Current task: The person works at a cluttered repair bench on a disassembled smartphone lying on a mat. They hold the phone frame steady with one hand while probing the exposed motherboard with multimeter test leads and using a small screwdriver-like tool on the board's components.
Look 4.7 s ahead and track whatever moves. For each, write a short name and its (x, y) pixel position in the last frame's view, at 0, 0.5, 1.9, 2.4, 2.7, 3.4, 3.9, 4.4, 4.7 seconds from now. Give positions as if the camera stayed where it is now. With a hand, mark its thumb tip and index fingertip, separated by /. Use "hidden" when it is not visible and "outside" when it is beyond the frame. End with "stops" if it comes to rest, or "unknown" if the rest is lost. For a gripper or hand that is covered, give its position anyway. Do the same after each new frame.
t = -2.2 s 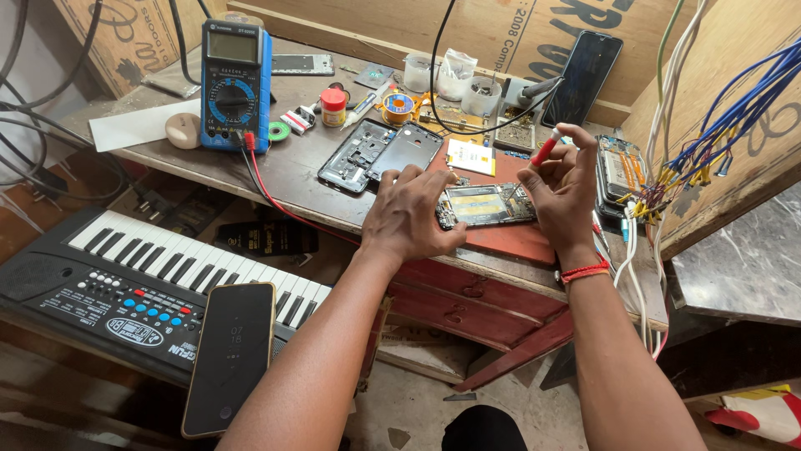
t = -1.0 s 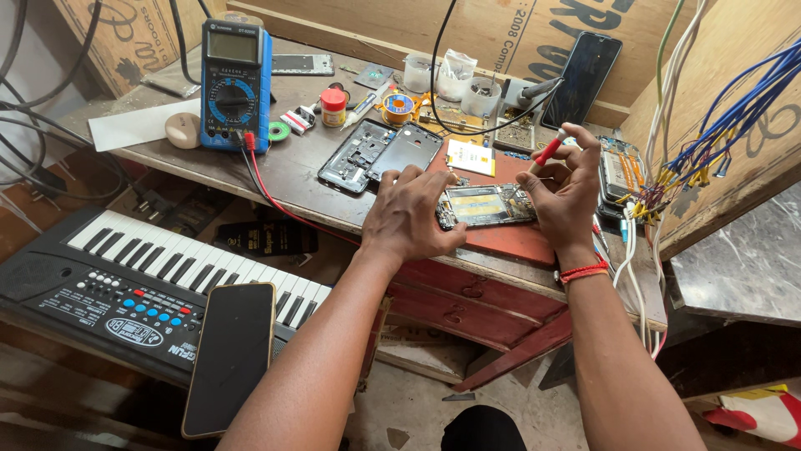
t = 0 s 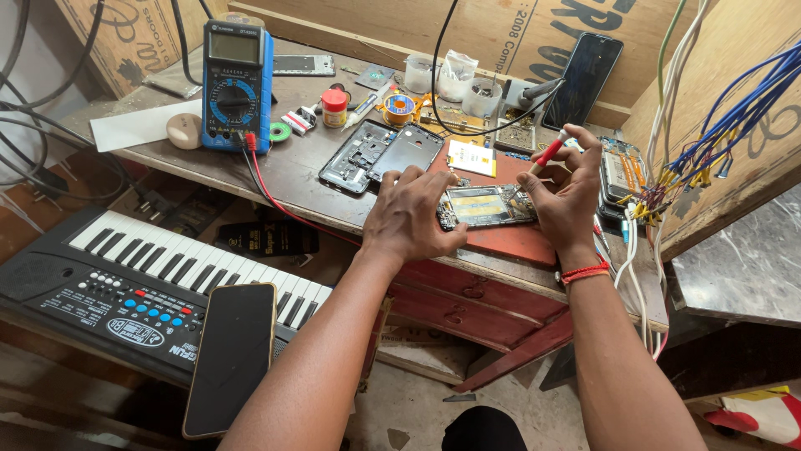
red-handled precision screwdriver: (542, 160) (545, 160) (541, 171) (541, 174) (546, 174) (557, 169) stops
right hand: (519, 173)/(563, 130) (523, 169)/(566, 130) (524, 179)/(566, 144) (524, 182)/(565, 148) (528, 181)/(569, 148) (539, 176)/(580, 144) stops

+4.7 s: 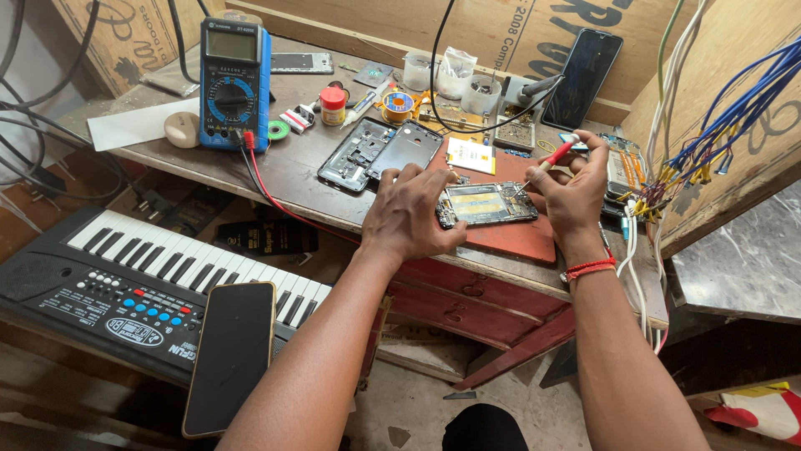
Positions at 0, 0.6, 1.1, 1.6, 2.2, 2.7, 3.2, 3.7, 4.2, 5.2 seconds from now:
red-handled precision screwdriver: (551, 162) (564, 168) (524, 143) (535, 141) (560, 101) (532, 90) (525, 91) (522, 90) (513, 95) (522, 97)
disassembled smartphone frame with exposed board: (487, 204) (494, 212) (486, 158) (468, 166) (472, 159) (482, 153) stops
left hand: (459, 224)/(454, 183) (467, 234)/(459, 191) (456, 183)/(445, 136) (440, 188)/(431, 145) (444, 183)/(436, 138) (453, 175)/(446, 134) stops
right hand: (534, 170)/(577, 136) (540, 184)/(539, 173) (526, 150)/(519, 145) (520, 151)/(525, 146) (555, 93)/(578, 77) (526, 85)/(554, 54) (516, 88)/(543, 59) (514, 88)/(541, 55) (499, 104)/(529, 61) (509, 103)/(541, 57)

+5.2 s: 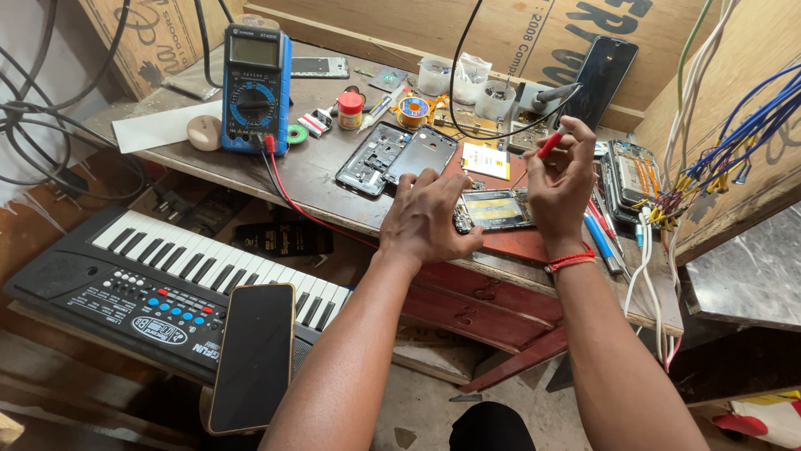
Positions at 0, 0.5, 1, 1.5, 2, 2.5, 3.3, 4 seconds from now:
red-handled precision screwdriver: (542, 153) (544, 153) (548, 152) (547, 150) (553, 152) (548, 150) (552, 166) (516, 185)
right hand: (529, 156)/(561, 120) (532, 156)/(563, 120) (532, 158)/(567, 119) (540, 156)/(570, 116) (540, 157)/(574, 116) (537, 159)/(572, 119) (535, 176)/(537, 171) (521, 193)/(526, 189)

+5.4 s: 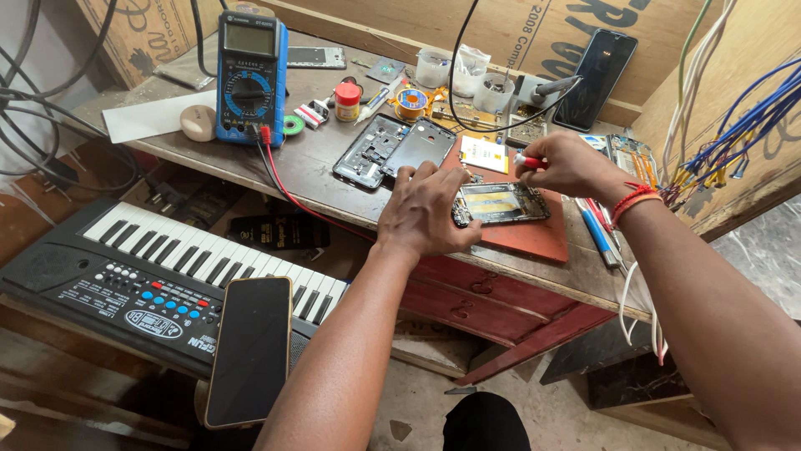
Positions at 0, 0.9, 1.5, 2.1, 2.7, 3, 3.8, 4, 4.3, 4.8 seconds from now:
red-handled precision screwdriver: (536, 163) (525, 173) (498, 181) (493, 187) (542, 184) (539, 196) (547, 163) (562, 167) (556, 171) (541, 170)
disassembled smartphone frame with exposed board: (501, 203) (500, 204) (492, 217) (488, 225) stops
left hand: (475, 224)/(465, 181) (475, 224)/(463, 181) (468, 234)/(458, 194) (466, 240)/(456, 205) stops
right hand: (524, 177)/(526, 172) (516, 184)/(514, 173) (501, 193)/(505, 185) (490, 210)/(500, 193) (531, 196)/(542, 197) (526, 206)/(533, 204) (536, 163)/(540, 162) (559, 165)/(576, 147) (558, 161)/(578, 151) (541, 160)/(562, 152)

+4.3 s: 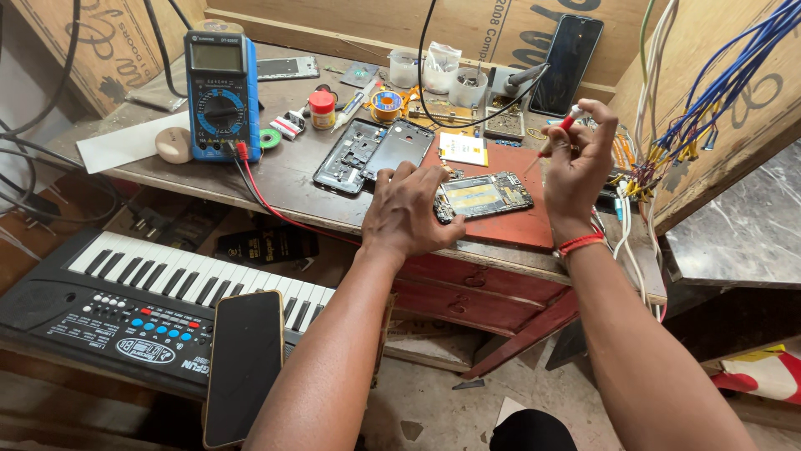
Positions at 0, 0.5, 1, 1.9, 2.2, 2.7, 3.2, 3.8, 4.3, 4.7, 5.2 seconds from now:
red-handled precision screwdriver: (556, 135) (539, 137) stops
right hand: (557, 124)/(580, 109) (538, 125)/(562, 113) (536, 126)/(559, 113) (541, 123)/(564, 111) (539, 121)/(559, 108) (526, 129)/(551, 104) (523, 141)/(548, 102) (519, 145)/(555, 103) stops

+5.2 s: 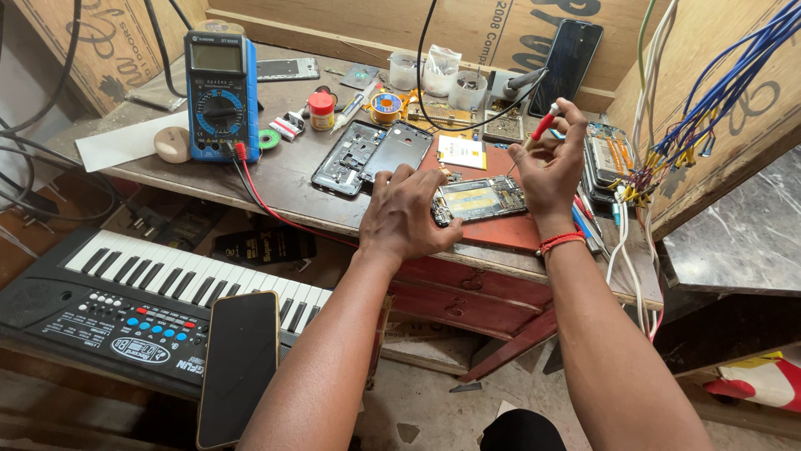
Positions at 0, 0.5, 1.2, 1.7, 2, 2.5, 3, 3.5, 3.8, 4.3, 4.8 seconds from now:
red-handled precision screwdriver: (536, 134) (558, 134) (526, 157) (520, 160) (535, 158) (571, 140) (588, 144) (576, 169) (563, 171) stops
right hand: (520, 146)/(558, 104) (554, 132)/(563, 103) (514, 170)/(511, 164) (509, 171)/(512, 163) (533, 165)/(535, 166) (558, 146)/(560, 143) (584, 133)/(618, 109) (578, 149)/(601, 136) (566, 153)/(589, 144) (564, 152)/(595, 151) (565, 154)/(596, 151)

